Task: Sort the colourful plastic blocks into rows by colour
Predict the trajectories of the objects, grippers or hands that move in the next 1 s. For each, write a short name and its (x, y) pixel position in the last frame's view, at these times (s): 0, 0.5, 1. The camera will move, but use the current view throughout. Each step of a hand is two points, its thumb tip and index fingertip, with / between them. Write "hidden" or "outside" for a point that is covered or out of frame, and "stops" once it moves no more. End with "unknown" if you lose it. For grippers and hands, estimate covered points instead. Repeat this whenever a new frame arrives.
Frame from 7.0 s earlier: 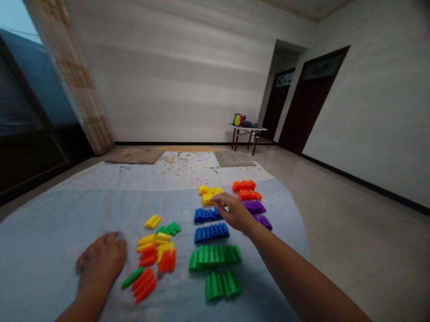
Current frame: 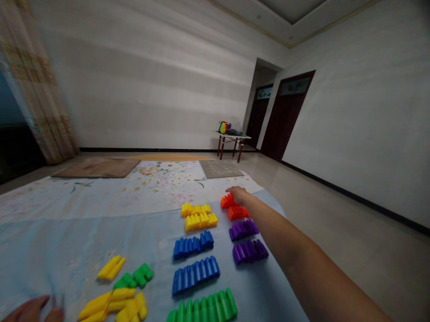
right hand: (237, 201)/(226, 194) (234, 192)/(224, 187) outside

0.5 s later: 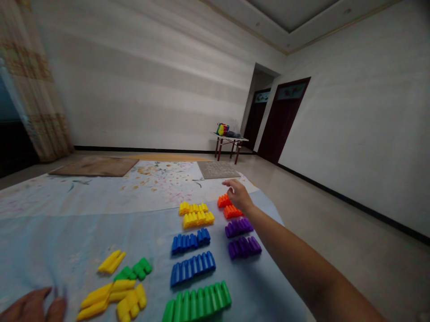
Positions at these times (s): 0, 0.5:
right hand: (230, 191)/(221, 186) outside

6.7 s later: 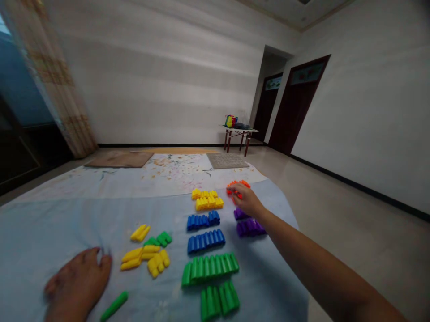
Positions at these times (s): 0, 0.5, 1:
single green block: (114, 306) (109, 316) outside
right hand: (234, 195)/(226, 191) (124, 317)/(107, 311) (132, 315)/(135, 292)

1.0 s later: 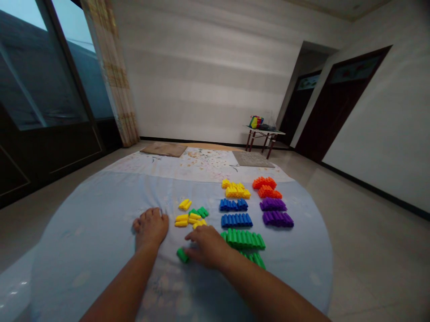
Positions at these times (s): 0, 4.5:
bunch of yellow blocks: (200, 224) (245, 188)
left hand: (163, 214)/(159, 211) (165, 224)/(162, 218)
right hand: (187, 251)/(186, 239) (250, 193)/(243, 185)

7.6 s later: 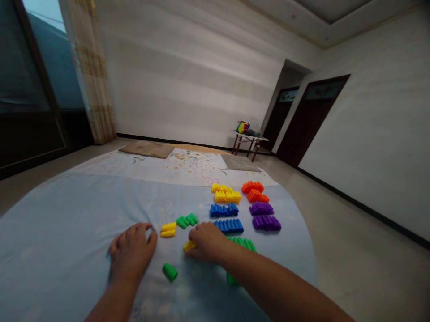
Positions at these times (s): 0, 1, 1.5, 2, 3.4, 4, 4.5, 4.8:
pair of yellow blocks: (169, 230) (169, 230) (169, 230) (170, 234) (230, 184) (231, 186) stops

